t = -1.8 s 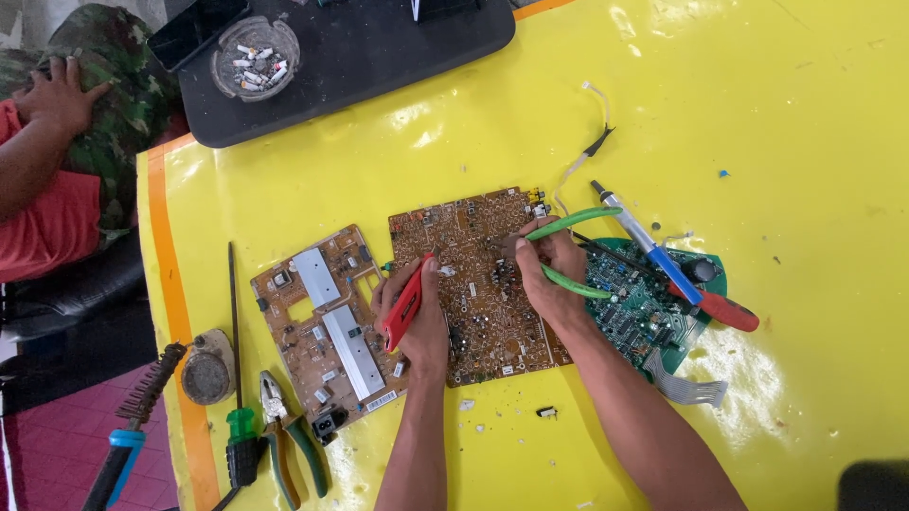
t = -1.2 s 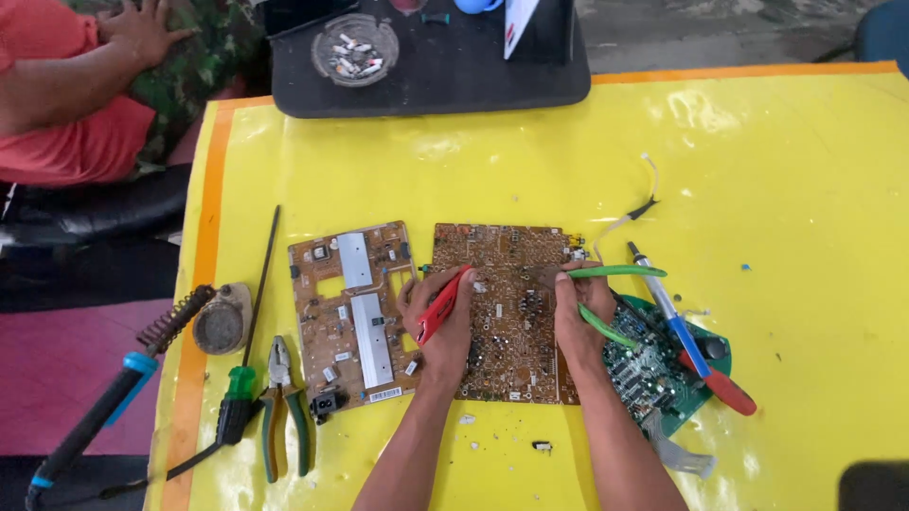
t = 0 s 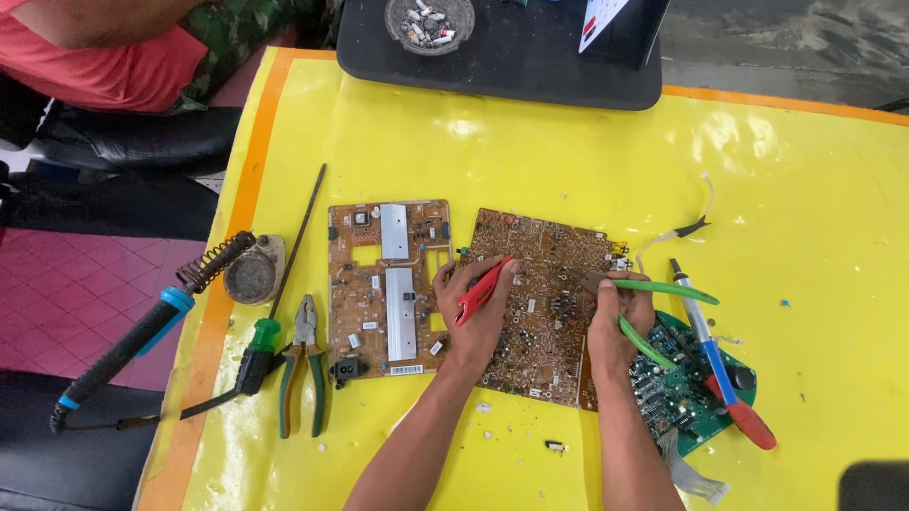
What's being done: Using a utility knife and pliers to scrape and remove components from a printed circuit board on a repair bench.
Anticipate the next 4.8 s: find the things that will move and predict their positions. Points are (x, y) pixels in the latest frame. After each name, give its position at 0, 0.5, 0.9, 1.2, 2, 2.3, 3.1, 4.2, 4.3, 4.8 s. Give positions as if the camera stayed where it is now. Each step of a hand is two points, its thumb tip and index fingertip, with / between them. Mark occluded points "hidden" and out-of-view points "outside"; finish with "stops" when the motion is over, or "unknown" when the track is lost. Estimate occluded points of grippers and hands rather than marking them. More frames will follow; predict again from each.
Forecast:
light green-handled cutting pliers: (628, 298) (623, 297) (619, 297) (624, 298) (624, 297) (628, 296) (625, 296) (622, 299) (615, 296) (607, 295)
right hand: (614, 284)/(614, 278) (604, 282)/(604, 275) (601, 285)/(601, 278) (605, 283)/(607, 276) (611, 283)/(609, 277) (610, 281)/(611, 275) (606, 279)/(607, 274) (597, 282)/(599, 278) (593, 283)/(593, 280) (589, 282)/(586, 277)

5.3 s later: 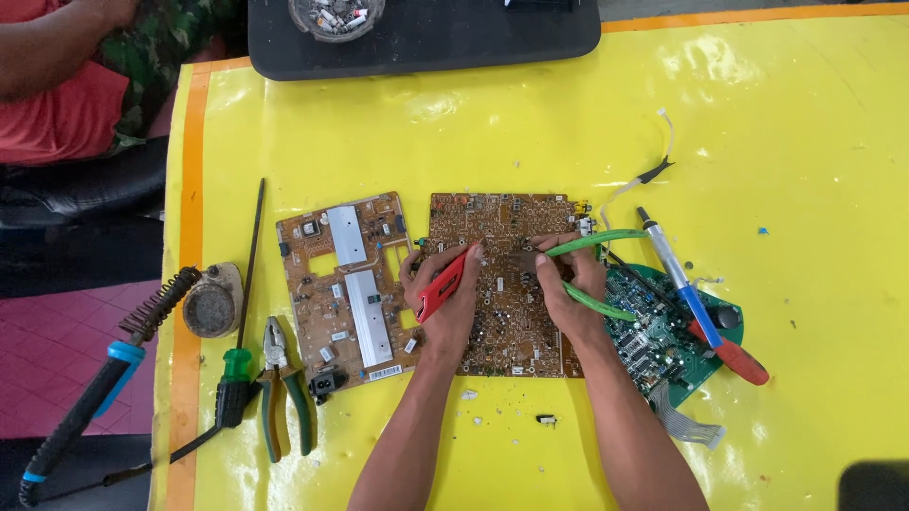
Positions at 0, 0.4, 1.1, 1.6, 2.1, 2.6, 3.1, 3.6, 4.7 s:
left hand: (479, 248)/(467, 245) (477, 248)/(465, 246) (476, 248)/(465, 246) (476, 248)/(464, 248) (473, 246)/(462, 246) (463, 249)/(455, 247) (465, 248)/(455, 248) (465, 246)/(456, 250) (465, 253)/(433, 251)

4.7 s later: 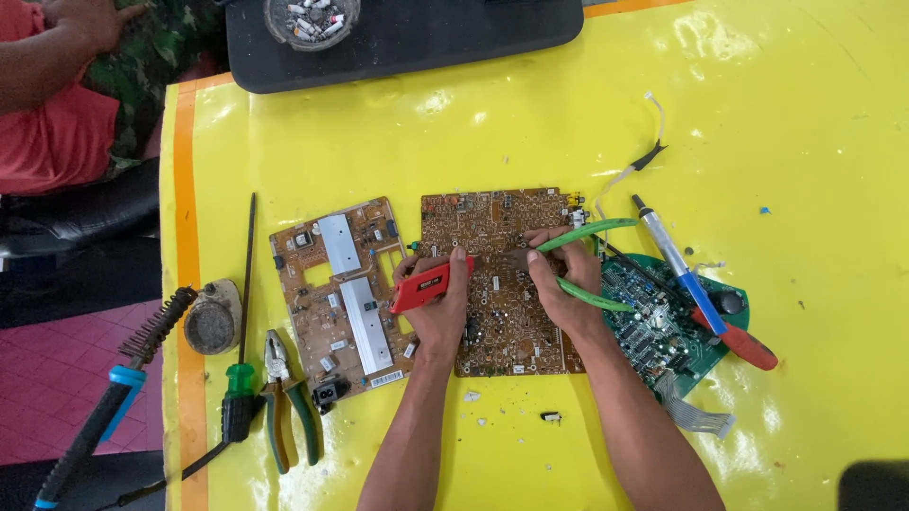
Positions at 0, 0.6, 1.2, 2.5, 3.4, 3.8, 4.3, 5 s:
red utility knife: (425, 287) (427, 292) (432, 294) (429, 291) (430, 288) (440, 290) (452, 293) (444, 297)
left hand: (456, 254)/(425, 254) (460, 249)/(455, 255) (465, 255)/(457, 259) (461, 252)/(456, 255) (467, 253)/(459, 255) (489, 260)/(474, 258) (499, 267)/(484, 263) (487, 260)/(476, 258)

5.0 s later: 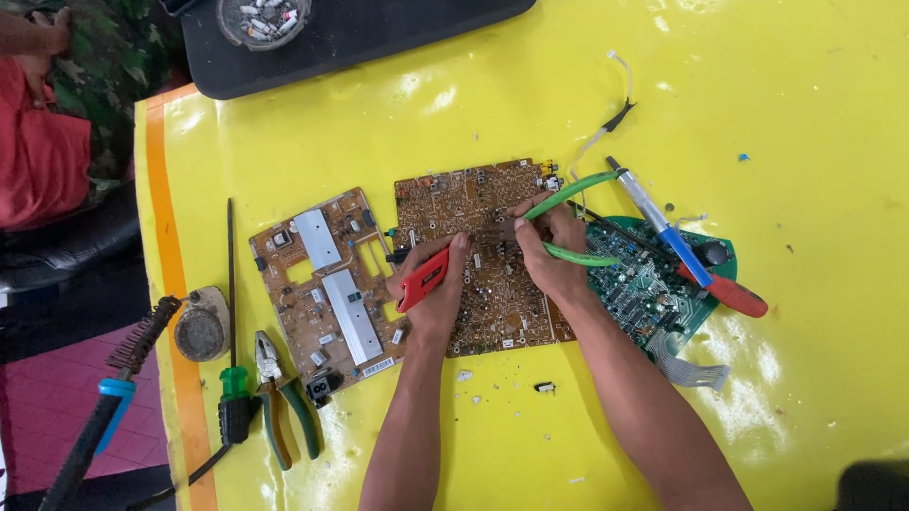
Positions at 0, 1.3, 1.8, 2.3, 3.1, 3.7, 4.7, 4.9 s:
light green-handled cutting pliers: (543, 226) (544, 226) (544, 225) (547, 225) (551, 224) (550, 223) (565, 222) (564, 227)
right hand: (525, 220)/(520, 213) (524, 217)/(521, 211) (526, 215)/(521, 210) (525, 214)/(522, 209) (526, 214)/(521, 210) (528, 215)/(524, 211) (543, 215)/(539, 212) (542, 219)/(537, 216)

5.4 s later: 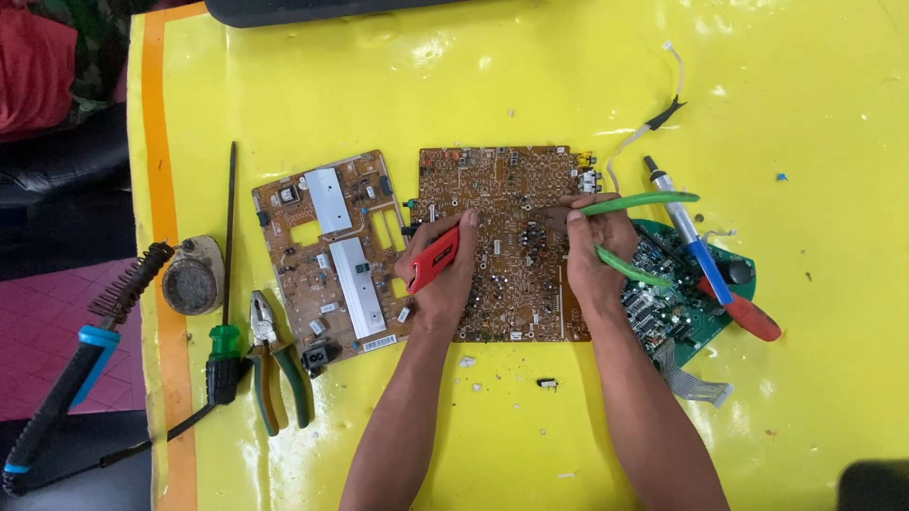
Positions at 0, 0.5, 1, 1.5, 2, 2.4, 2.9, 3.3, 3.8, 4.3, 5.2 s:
light green-handled cutting pliers: (601, 226) (604, 222) (607, 223) (597, 221) (587, 222) (594, 219) (591, 220) (587, 221) (567, 232) stops
left hand: (470, 216)/(463, 216) (471, 217)/(462, 216) (465, 214)/(456, 214) (471, 213)/(455, 207) (476, 215)/(457, 205) (480, 214)/(464, 203) (490, 216)/(472, 206) (499, 221)/(478, 208) (493, 222)/(475, 213) (486, 221)/(474, 218) (467, 218)/(463, 233)
right hand: (575, 214)/(576, 212) (583, 208)/(584, 204) (589, 208)/(590, 204) (573, 210)/(574, 205) (569, 210)/(566, 205) (573, 207)/(574, 200) (571, 209)/(572, 204) (571, 211)/(572, 206) (546, 218)/(546, 212) stops

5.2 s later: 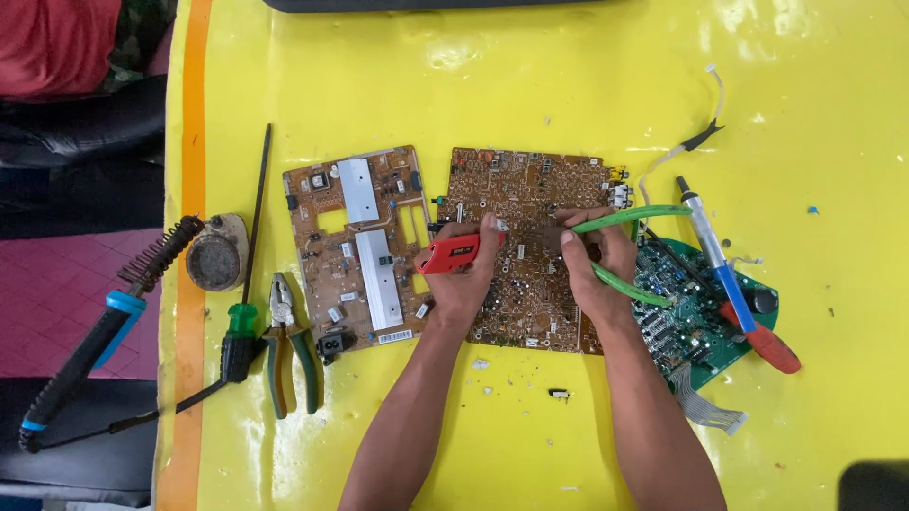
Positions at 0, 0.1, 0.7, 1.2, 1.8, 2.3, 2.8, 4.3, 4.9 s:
light green-handled cutting pliers: (592, 241) (592, 242) (581, 249) (580, 253) (576, 252) (580, 249) (588, 246) stops
left hand: (496, 219)/(489, 234) (492, 219)/(487, 233) (477, 215)/(478, 232) (480, 214)/(479, 231) (480, 214)/(481, 228) (477, 216)/(476, 226) (487, 215)/(481, 222) (511, 220)/(499, 217) (520, 220)/(499, 210)
right hand: (570, 231)/(571, 225) (571, 230)/(570, 225) (557, 237)/(560, 230) (550, 240)/(554, 235) (552, 239)/(555, 233) (557, 236)/(560, 230) (567, 232)/(570, 228) stops

